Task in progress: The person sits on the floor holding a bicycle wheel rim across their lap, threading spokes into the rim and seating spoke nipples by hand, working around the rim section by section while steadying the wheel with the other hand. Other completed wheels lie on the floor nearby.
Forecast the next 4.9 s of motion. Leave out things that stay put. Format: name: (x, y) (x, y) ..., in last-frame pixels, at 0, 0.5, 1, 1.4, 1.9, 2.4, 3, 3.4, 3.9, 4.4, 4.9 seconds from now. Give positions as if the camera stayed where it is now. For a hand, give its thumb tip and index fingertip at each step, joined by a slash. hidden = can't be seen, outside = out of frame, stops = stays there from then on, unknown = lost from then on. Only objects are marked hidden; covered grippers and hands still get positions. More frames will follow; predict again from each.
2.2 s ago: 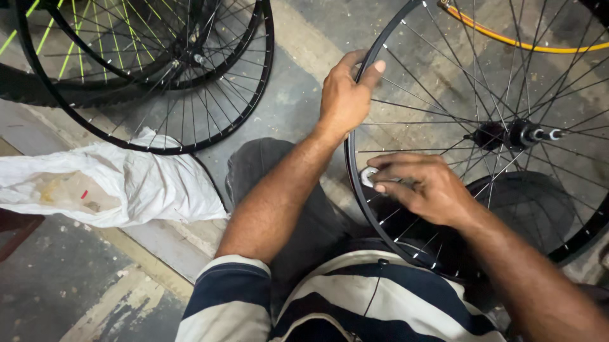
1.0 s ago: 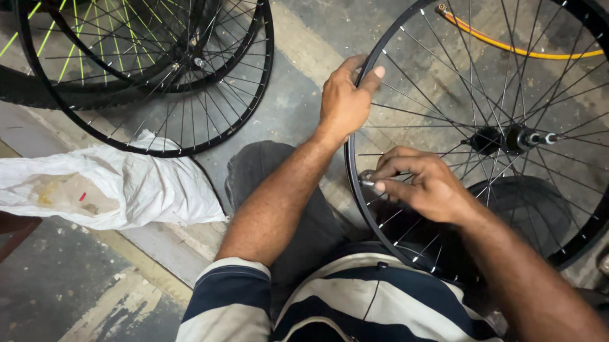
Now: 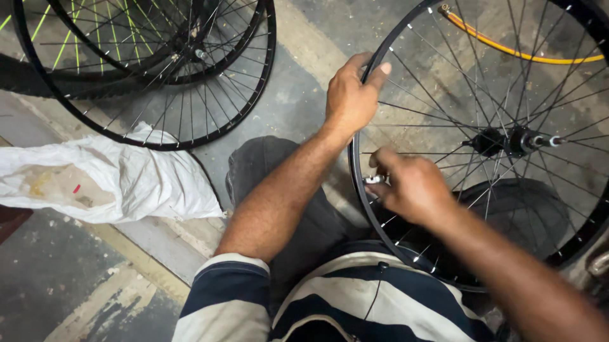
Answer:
black spoked bicycle wheel: (506, 141) (505, 142) (506, 142) (505, 141) (506, 146) (492, 143) stops
small round metal spoke wrench: (375, 181) (370, 185) (371, 177) (368, 180) (370, 182) (374, 208) (380, 162) (366, 170) stops
right hand: (371, 186)/(379, 163) (374, 181)/(373, 172) (365, 195)/(382, 166) (369, 179)/(363, 182) (369, 194)/(376, 178) (376, 224)/(378, 210) (387, 179)/(381, 165) (370, 177)/(366, 169) (364, 184)/(363, 155) (371, 174)/(368, 162) (356, 191)/(357, 177)

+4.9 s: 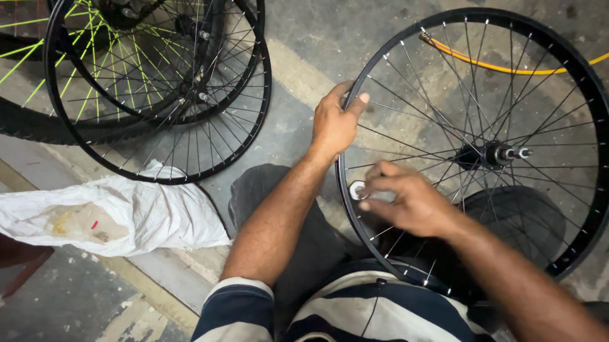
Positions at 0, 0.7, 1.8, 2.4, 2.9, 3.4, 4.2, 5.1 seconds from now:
black spoked bicycle wheel: (482, 155) (479, 156) (477, 154) (482, 157) (471, 163) (484, 154) stops
small round metal spoke wrench: (359, 191) (354, 191) (358, 188) (358, 190) (363, 229) (361, 203) stops
left hand: (367, 95)/(354, 81) (363, 98)/(352, 84) (362, 96)/(351, 84) (367, 98)/(356, 84) (371, 86)/(365, 75) (366, 93)/(354, 76) stops
right hand: (354, 210)/(353, 197) (360, 205)/(352, 178) (354, 195)/(364, 172) (359, 205)/(364, 192) (374, 248)/(368, 234) (363, 210)/(366, 200) (378, 217)/(376, 197) (371, 210)/(374, 194)

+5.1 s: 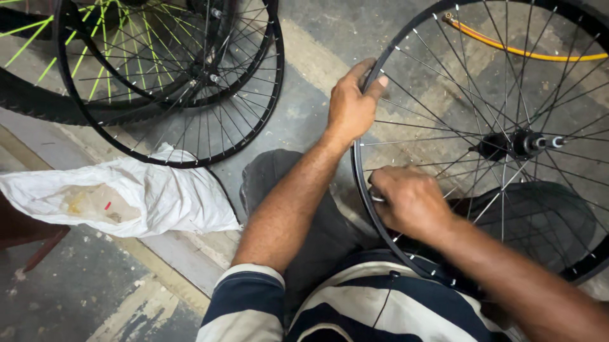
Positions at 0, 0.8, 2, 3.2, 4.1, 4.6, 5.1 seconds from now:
black spoked bicycle wheel: (511, 144) (509, 145) (492, 156) (505, 142) (501, 149) (511, 145) (506, 144)
small round metal spoke wrench: (376, 194) (376, 197) (381, 241) (379, 202) (385, 217) (372, 186) (382, 191)
left hand: (384, 79)/(371, 58) (383, 80)/(370, 62) (384, 68)/(378, 61) (382, 76)/(372, 59) (392, 65)/(386, 56) (380, 71)/(374, 61) (376, 67)/(377, 63)
right hand: (383, 199)/(387, 183) (383, 205)/(387, 188) (389, 257)/(379, 240) (390, 213)/(380, 193) (399, 238)/(394, 223) (370, 190)/(371, 184) (381, 207)/(382, 184)

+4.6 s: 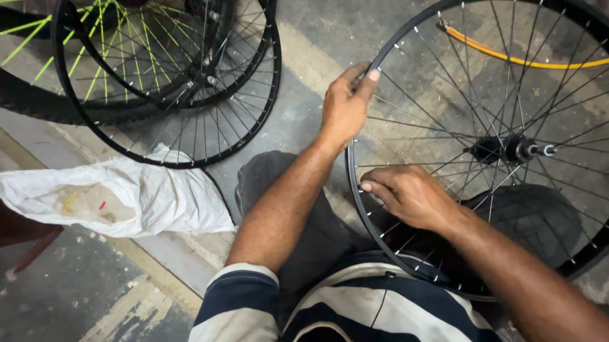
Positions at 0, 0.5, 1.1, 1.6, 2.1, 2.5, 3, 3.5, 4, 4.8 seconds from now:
black spoked bicycle wheel: (501, 149) (497, 148) (501, 148) (499, 150) (489, 149) (501, 146) (497, 148) (497, 148) stops
small round metal spoke wrench: (366, 188) (376, 193) (374, 192) (362, 179) (376, 224) (381, 186) (376, 190) (369, 190) stops
left hand: (375, 75)/(369, 66) (371, 72)/(372, 67) (372, 70)/(372, 64) (372, 72)/(370, 66) (379, 68)/(377, 55) (382, 73)/(377, 57) (380, 78)/(373, 64) stops
right hand: (365, 192)/(365, 187) (375, 209)/(376, 186) (371, 187)/(367, 179) (367, 197)/(366, 188) (393, 247)/(382, 231) (391, 202)/(383, 187) (375, 201)/(376, 179) (376, 197)/(371, 189) (372, 204)/(373, 180) (380, 209)/(378, 200)

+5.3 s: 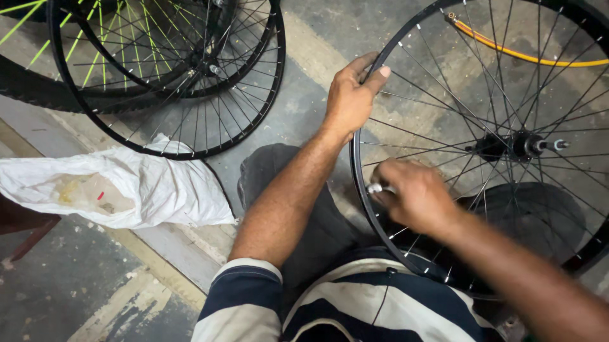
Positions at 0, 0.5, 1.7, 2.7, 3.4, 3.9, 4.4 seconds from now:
small round metal spoke wrench: (377, 189) (379, 191) (401, 207) hidden (378, 188) (377, 188) hidden
right hand: (380, 195)/(382, 179) (388, 195)/(390, 176) (404, 213)/(401, 204) (378, 191)/(373, 180) (380, 201)/(382, 179) (371, 209)/(359, 195) (379, 189)/(382, 177)

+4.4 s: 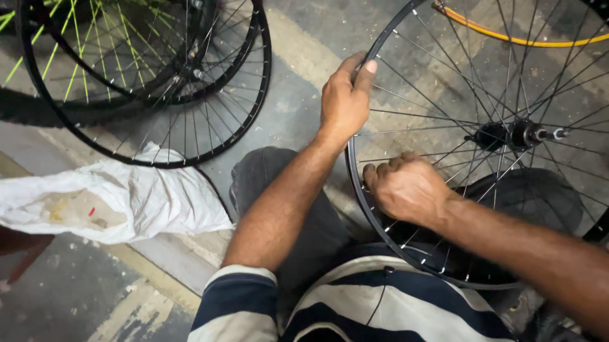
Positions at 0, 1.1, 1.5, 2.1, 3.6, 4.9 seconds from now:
small round metal spoke wrench: hidden hidden hidden hidden (377, 186) (364, 180)
right hand: (376, 185)/(377, 172) (375, 195)/(370, 178) (381, 188)/(379, 175) (374, 198)/(374, 189) (380, 207)/(382, 183) (371, 183)/(370, 175)

